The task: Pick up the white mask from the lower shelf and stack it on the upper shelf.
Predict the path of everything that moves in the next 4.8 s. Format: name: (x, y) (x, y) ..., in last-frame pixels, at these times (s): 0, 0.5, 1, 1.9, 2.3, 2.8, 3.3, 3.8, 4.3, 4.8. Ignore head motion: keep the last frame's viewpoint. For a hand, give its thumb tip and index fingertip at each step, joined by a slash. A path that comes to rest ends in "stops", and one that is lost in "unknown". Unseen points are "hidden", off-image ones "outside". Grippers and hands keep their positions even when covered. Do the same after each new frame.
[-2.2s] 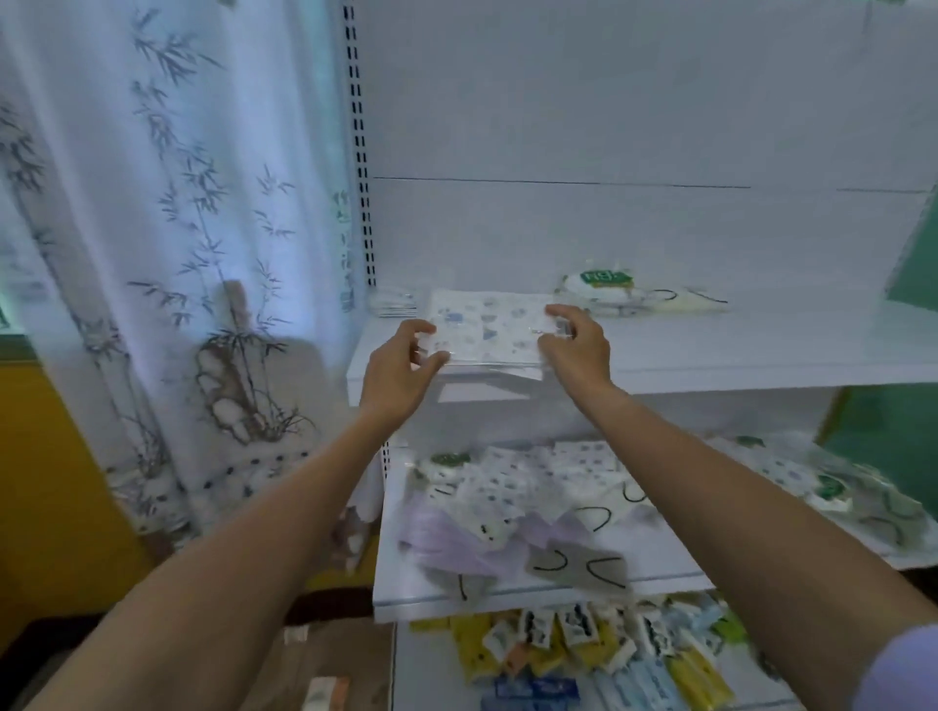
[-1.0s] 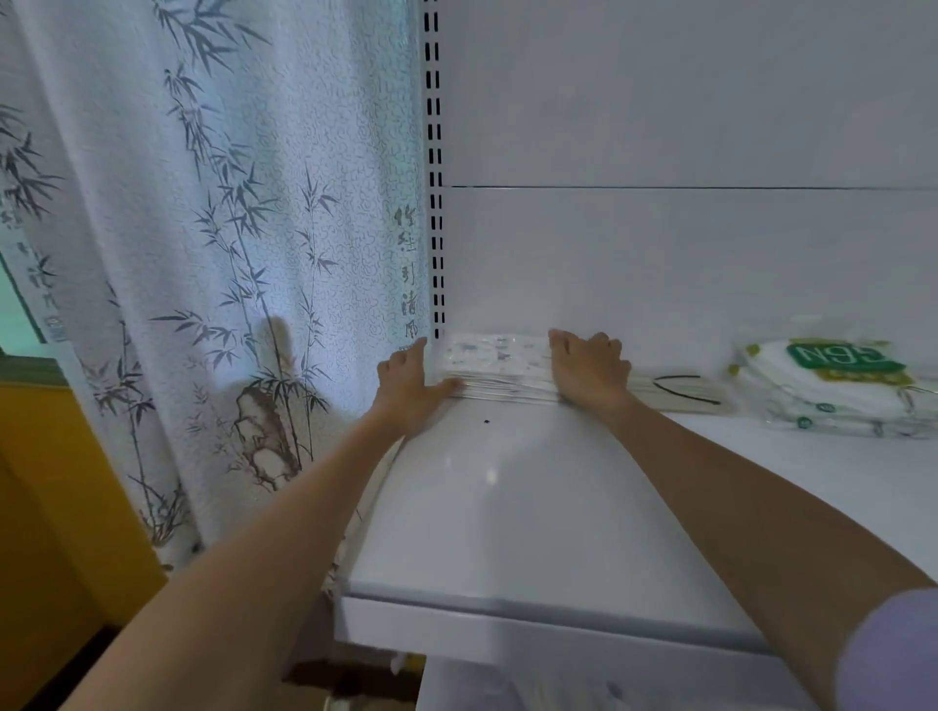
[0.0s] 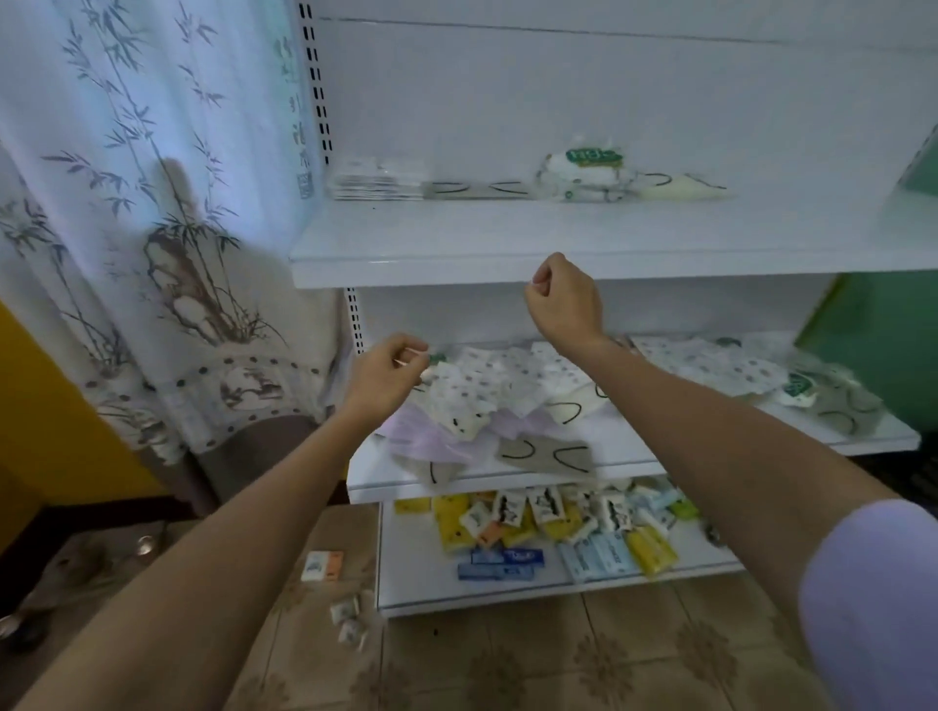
off-white mask pack with black loops: hidden (688, 419) (688, 419) (688, 419) (698, 415) (666, 434) (657, 429) (656, 410) (578, 385) (422, 345)
left hand: (420, 356)/(428, 349) (500, 447)/(501, 443) (631, 442)/(627, 442) (684, 423)/(682, 442) (692, 416)/(671, 425) (646, 441)/(641, 434) (634, 436)/(633, 428) (628, 426)/(625, 428) (575, 431)/(564, 430) (399, 433)/(395, 431)
right hand: (535, 282)/(539, 285) (617, 413)/(618, 417) (718, 450)/(714, 442) (746, 423)/(730, 412) (742, 403)/(755, 407) (710, 424)/(699, 407) (698, 417)/(687, 404) (704, 398)/(715, 398) (636, 351)/(620, 300) (507, 297)/(478, 253)

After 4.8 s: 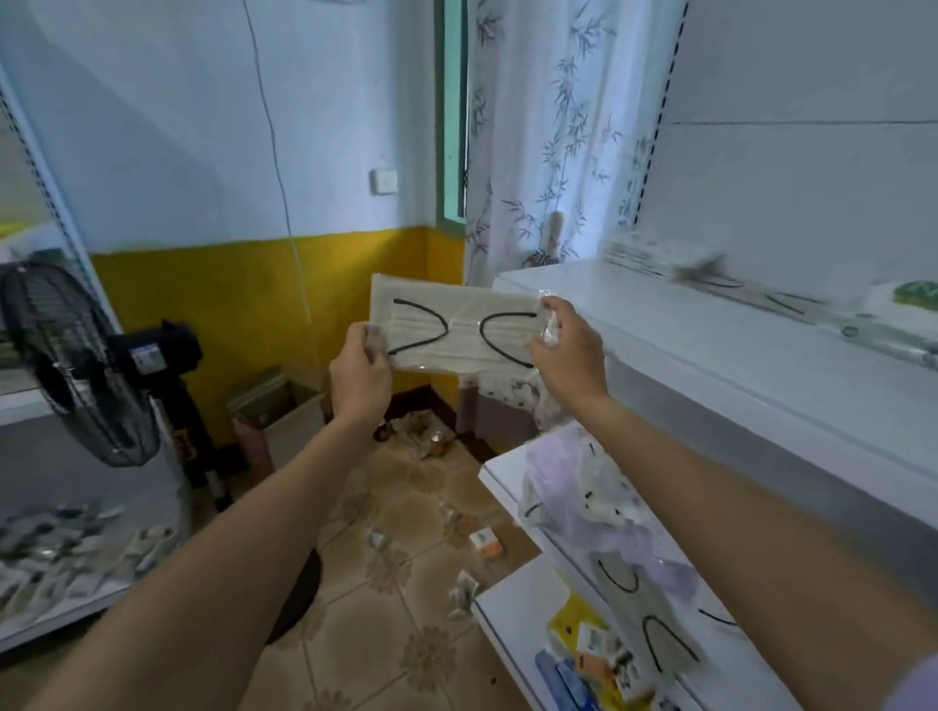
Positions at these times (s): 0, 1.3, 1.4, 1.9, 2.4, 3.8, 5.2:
off-white mask pack with black loops: (460, 328) (778, 291) (783, 297) (774, 297) (746, 280) hidden hidden
left hand: (370, 334)/(379, 339) (706, 266)/(708, 272) (709, 273)/(708, 276) (702, 267)/(704, 268) (757, 281)/(774, 278) outside outside
right hand: (539, 334)/(543, 294) (833, 279)/(866, 280) (820, 284)/(853, 284) (819, 290)/(841, 291) (836, 284)/(879, 268) unknown

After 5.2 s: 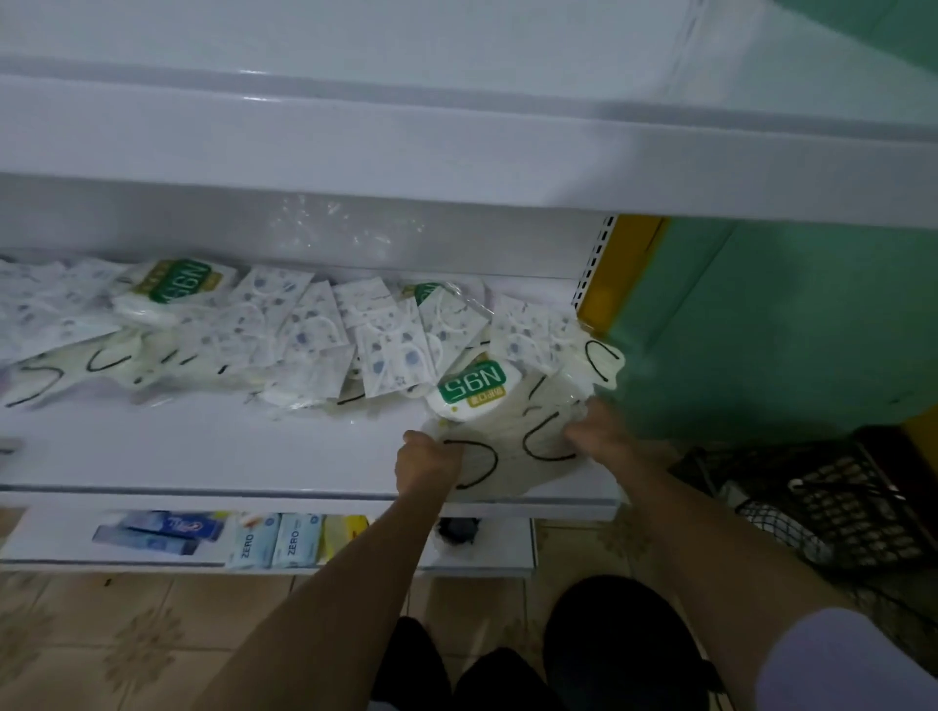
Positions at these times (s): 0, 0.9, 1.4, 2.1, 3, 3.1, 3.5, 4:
off-white mask pack with black loops: (510, 447) (479, 428) (477, 435) (415, 401) hidden hidden hidden outside
left hand: (452, 444)/(420, 444) (419, 428)/(405, 417) (393, 441)/(387, 405) (318, 439)/(317, 429) unknown
right hand: (567, 434)/(574, 413) (556, 425)/(560, 423) (538, 431)/(545, 420) (487, 385)/(487, 383) unknown

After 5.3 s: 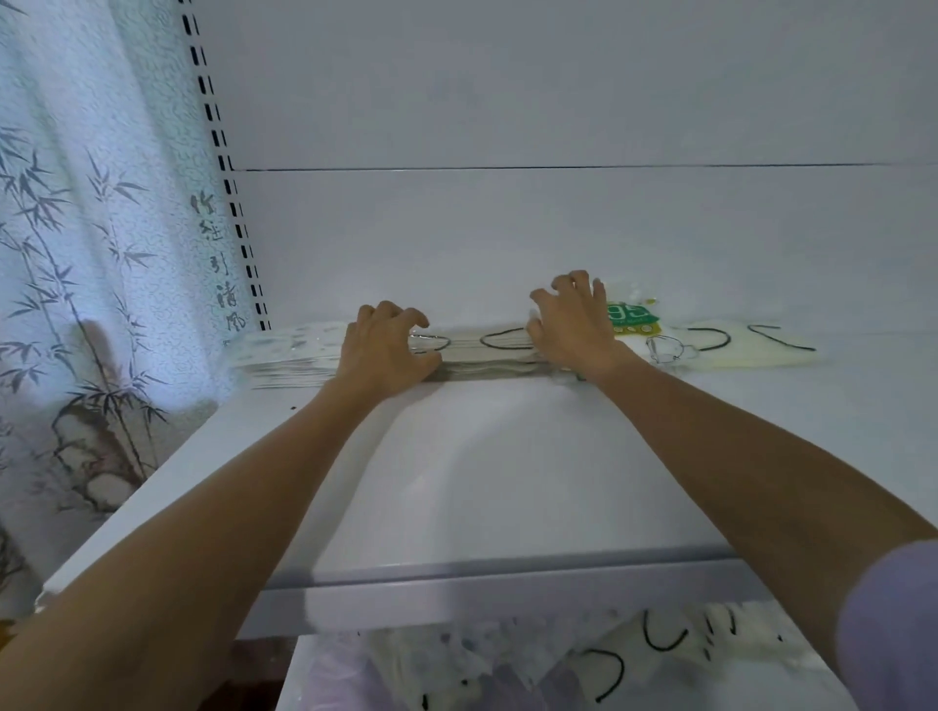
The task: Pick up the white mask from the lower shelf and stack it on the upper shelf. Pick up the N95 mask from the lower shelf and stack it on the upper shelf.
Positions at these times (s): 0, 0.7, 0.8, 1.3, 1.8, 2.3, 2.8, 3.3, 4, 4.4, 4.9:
left hand: (434, 346)/(423, 316) (740, 529)/(708, 473) (838, 614)/(795, 545) outside outside outside outside outside outside outside outside
right hand: (536, 311)/(538, 292) (884, 458)/(860, 396) outside outside outside outside outside outside outside outside outside

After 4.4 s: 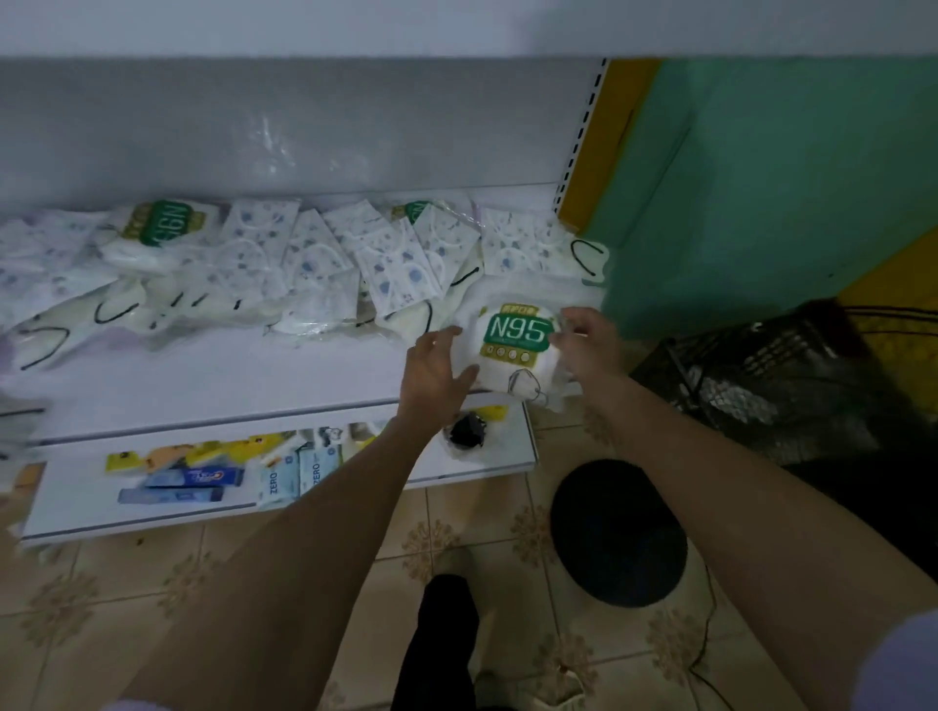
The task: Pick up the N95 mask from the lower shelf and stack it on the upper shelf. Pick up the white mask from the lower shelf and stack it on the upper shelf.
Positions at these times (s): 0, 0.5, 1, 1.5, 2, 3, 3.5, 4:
N95 mask pack with green label: (516, 340) (418, 243) hidden hidden hidden outside stops
left hand: (475, 367)/(454, 333) (330, 342)/(283, 252) unknown
right hand: (551, 339)/(556, 319) (537, 180)/(473, 134) unknown

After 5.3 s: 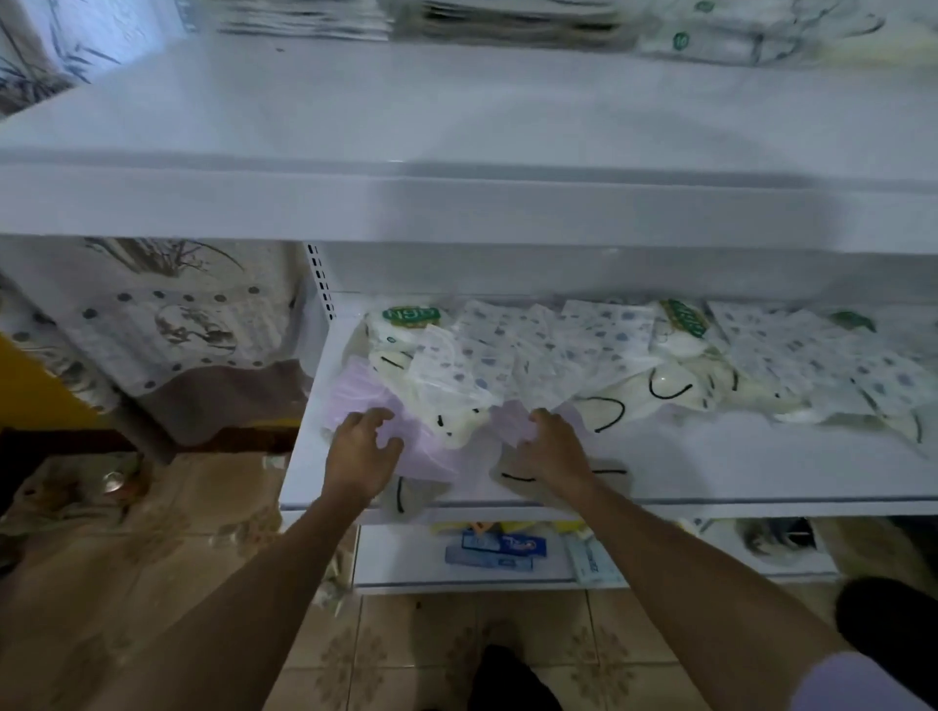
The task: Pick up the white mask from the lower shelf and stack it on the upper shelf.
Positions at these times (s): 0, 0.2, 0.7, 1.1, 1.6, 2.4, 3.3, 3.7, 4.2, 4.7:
white patterned mask pack: (462, 367) (462, 367) (467, 364) (460, 376) (464, 393) (468, 444) (453, 459) (456, 477) (802, 454) outside
left hand: (394, 440)/(388, 417) (414, 410)/(408, 392) (437, 365)/(398, 340) (430, 376)/(399, 364) (434, 391)/(417, 389) (416, 459)/(408, 462) (403, 490)/(390, 469) (382, 504)/(386, 511) (624, 475)/(613, 460) outside
right hand: (521, 441)/(532, 422) (543, 411)/(550, 391) (521, 373)/(516, 358) (510, 380)/(499, 358) (521, 394)/(523, 373) (511, 441)/(514, 433) (514, 469)/(511, 470) (518, 480)/(528, 486) (886, 416)/outside unknown

